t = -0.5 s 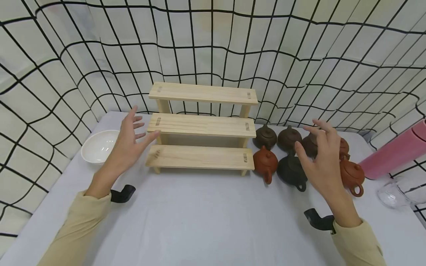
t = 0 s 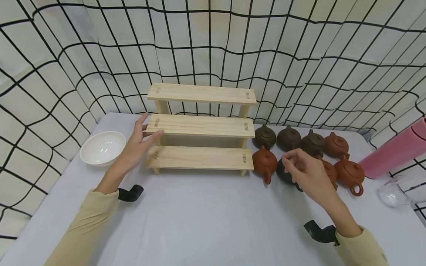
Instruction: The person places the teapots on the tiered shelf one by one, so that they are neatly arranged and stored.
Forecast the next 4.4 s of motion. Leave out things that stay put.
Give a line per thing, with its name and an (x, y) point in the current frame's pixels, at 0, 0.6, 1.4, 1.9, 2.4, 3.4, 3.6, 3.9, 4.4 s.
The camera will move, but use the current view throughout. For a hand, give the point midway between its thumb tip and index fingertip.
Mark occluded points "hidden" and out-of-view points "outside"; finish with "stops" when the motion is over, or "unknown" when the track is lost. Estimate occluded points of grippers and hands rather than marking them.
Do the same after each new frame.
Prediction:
round red clay teapot: (265, 162) (265, 162) (265, 162) (265, 162) (272, 162) (218, 102) (204, 96) (187, 91) (173, 81)
right hand: (274, 160) (260, 179) (256, 178) (257, 179) (273, 180) (219, 123) (204, 115) (186, 109) (165, 97)

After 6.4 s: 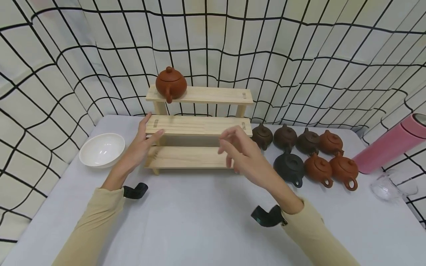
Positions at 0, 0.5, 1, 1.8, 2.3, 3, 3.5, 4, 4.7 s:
black clay teapot: (289, 166) (289, 166) (289, 166) (289, 166) (290, 166) (292, 168) (290, 146) (244, 112) (209, 84)
right hand: (213, 140) (271, 171) (293, 177) (288, 180) (286, 182) (291, 185) (290, 169) (248, 134) (208, 101)

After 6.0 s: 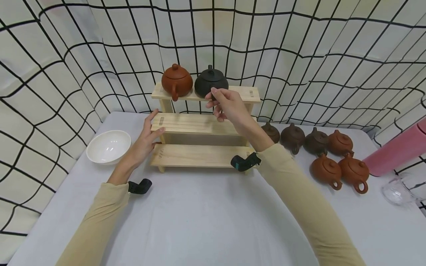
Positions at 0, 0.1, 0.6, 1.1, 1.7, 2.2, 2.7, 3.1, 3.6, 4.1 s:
small red clay teapot: (326, 170) (326, 170) (326, 170) (326, 170) (326, 170) (326, 170) (327, 172) (327, 172) (325, 167) (287, 134)
right hand: (201, 95) (204, 95) (234, 120) (303, 155) (337, 183) (325, 184) (319, 183) (320, 184) (321, 182) (287, 148)

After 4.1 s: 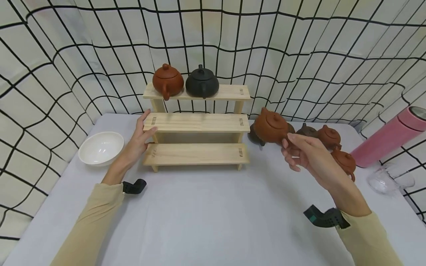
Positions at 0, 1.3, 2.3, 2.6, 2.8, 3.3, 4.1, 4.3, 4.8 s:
small red clay teapot: (270, 126) (234, 83) stops
right hand: (276, 143) (230, 92) (228, 92) (247, 100) (269, 116) (333, 163) (333, 178) stops

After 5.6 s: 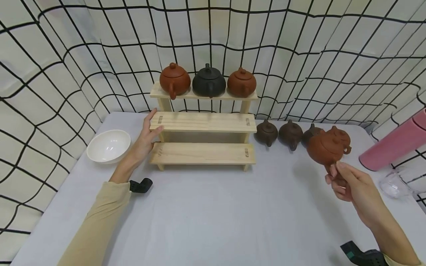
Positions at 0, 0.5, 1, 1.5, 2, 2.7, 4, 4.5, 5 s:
large red clay teapot: (326, 147) (223, 134) (185, 123) (179, 116) (176, 115) stops
right hand: (323, 171) (230, 155) (189, 139) (177, 134) (164, 135) (169, 134) (264, 143) (257, 142) (258, 142)

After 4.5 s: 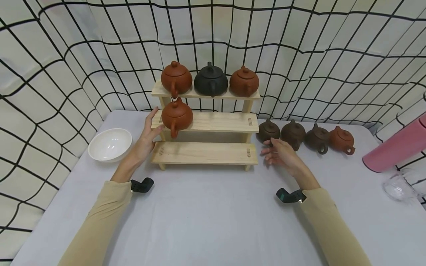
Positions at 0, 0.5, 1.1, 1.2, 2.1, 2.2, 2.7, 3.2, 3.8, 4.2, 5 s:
dark brown clay teapot: (268, 132) (268, 131) (271, 128) (274, 126) (226, 123) (224, 120) (221, 115) (215, 115) (212, 114) stops
right hand: (259, 142) (260, 142) (266, 139) (269, 137) (231, 135) (228, 133) (221, 127) (209, 128) (200, 128) (220, 127) (294, 140)

